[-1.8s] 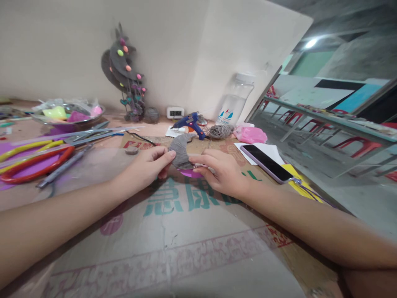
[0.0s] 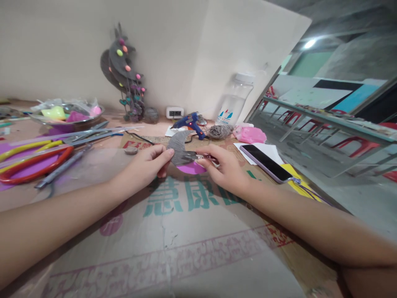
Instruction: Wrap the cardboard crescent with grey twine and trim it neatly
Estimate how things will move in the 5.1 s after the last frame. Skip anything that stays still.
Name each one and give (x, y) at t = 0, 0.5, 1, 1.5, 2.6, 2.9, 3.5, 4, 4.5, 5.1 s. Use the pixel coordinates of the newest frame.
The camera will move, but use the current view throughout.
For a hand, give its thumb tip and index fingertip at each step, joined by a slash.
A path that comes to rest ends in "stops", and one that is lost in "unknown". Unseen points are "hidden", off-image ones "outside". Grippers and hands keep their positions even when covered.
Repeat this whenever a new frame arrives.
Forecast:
small metal thread snips: (197, 157) (197, 161) (196, 162) (197, 159) (192, 163) (205, 148) (205, 162) (203, 165) (201, 166) (198, 159)
left hand: (175, 151)/(167, 165) (172, 148)/(166, 163) (173, 148)/(166, 163) (174, 149)/(166, 162) (176, 153)/(167, 168) (177, 153)/(169, 168) (185, 165)/(180, 175) (186, 168)/(181, 174) (184, 167)/(178, 174) (178, 166)/(173, 173)
right hand: (200, 161)/(194, 153) (198, 164)/(192, 156) (199, 164)/(191, 157) (199, 162)/(192, 156) (198, 164)/(192, 158) (201, 156)/(199, 146) (193, 162)/(195, 173) (190, 167)/(190, 172) (190, 169)/(191, 175) (201, 162)/(192, 155)

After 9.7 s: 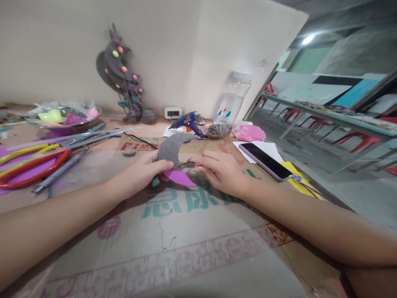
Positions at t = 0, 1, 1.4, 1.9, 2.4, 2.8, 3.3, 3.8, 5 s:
crescent wrapped in grey twine: (169, 155) (169, 155) (170, 155) (169, 155) (169, 155) (169, 155) (168, 152) (167, 149) (167, 147)
small metal thread snips: (192, 165) (192, 165) (190, 166) (192, 165) (191, 165) (191, 164) (196, 169) (206, 171) (210, 147)
right hand: (196, 168)/(189, 160) (196, 167)/(189, 160) (196, 169)/(188, 160) (196, 167)/(189, 159) (196, 167)/(189, 160) (196, 167)/(190, 160) (195, 176)/(190, 164) (201, 169)/(198, 167) (197, 151)/(195, 149)

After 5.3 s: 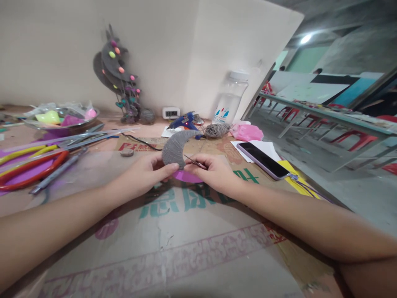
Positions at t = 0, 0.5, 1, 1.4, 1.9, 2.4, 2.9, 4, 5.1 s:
small metal thread snips: (197, 163) (200, 158) (202, 153) (204, 157) (207, 158) (192, 161) stops
left hand: (181, 165)/(175, 172) (177, 160)/(169, 173) (176, 159)/(169, 170) stops
right hand: (184, 166)/(181, 169) (188, 161)/(188, 169) (194, 157)/(189, 160) (194, 157)/(198, 166) (195, 156)/(207, 167) (196, 163)/(190, 159) (195, 165)/(190, 159) stops

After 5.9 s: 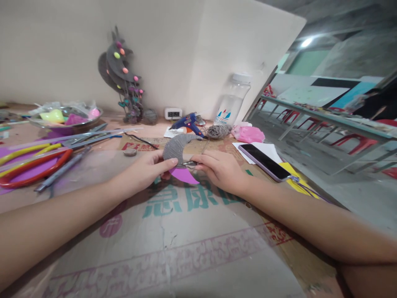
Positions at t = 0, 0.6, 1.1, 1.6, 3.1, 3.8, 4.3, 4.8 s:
small metal thread snips: (194, 164) (202, 171) (199, 190) (194, 163) stops
right hand: (198, 165)/(192, 160) (201, 169)/(194, 163) (198, 178)/(195, 177) (197, 168)/(190, 157) stops

